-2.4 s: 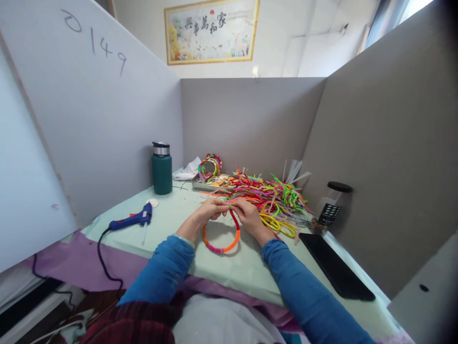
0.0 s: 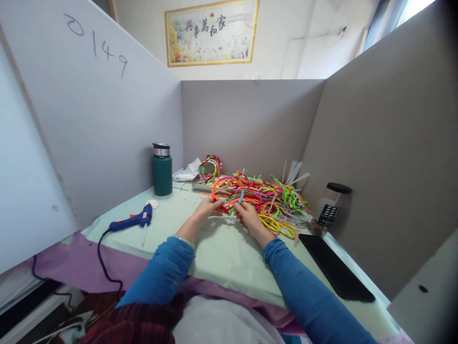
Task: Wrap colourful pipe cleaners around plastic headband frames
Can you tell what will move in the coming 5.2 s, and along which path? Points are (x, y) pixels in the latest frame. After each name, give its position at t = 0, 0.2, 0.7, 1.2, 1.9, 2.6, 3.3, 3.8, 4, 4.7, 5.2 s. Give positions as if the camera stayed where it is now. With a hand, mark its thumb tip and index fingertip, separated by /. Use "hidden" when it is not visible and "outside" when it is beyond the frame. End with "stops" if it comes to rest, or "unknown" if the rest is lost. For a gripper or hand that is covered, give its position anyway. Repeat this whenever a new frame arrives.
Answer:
left hand: (226, 201)/(225, 204) (225, 200)/(224, 202) (223, 199)/(220, 197) (230, 211)/(231, 210) (228, 211)/(230, 213) (234, 212)/(231, 218) stops

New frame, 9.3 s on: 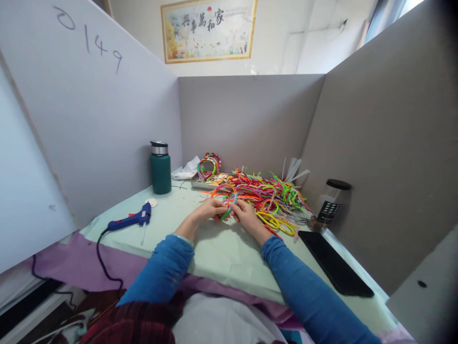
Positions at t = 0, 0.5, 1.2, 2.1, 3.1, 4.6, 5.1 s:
left hand: (232, 209)/(229, 214) (231, 210)/(229, 215) (231, 213)/(228, 217) (226, 197)/(225, 200) (227, 199)/(226, 204) (220, 190)/(221, 195) (217, 192)/(218, 194)

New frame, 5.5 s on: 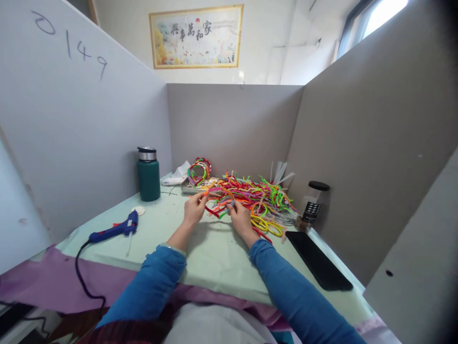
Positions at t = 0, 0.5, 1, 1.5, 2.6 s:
right hand: (229, 205)/(229, 210) (229, 206)/(229, 210) (230, 206)/(229, 211) (230, 206)/(229, 210) (272, 199)/(274, 199)

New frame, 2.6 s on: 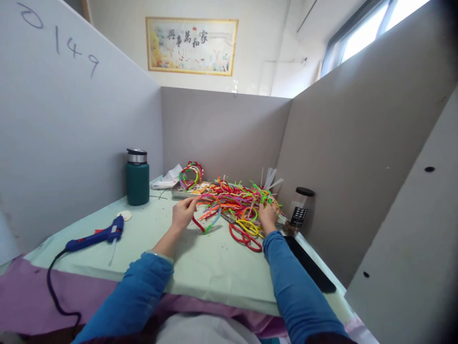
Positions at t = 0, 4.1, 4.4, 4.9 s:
multicoloured wrapped headband: (207, 211) hidden (213, 207) (192, 202)
green pipe cleaner: hidden hidden (221, 191) (197, 182)
right hand: (263, 204)/(264, 204) (231, 196)/(239, 188) (236, 202)/(236, 191) (253, 188)/(258, 184)

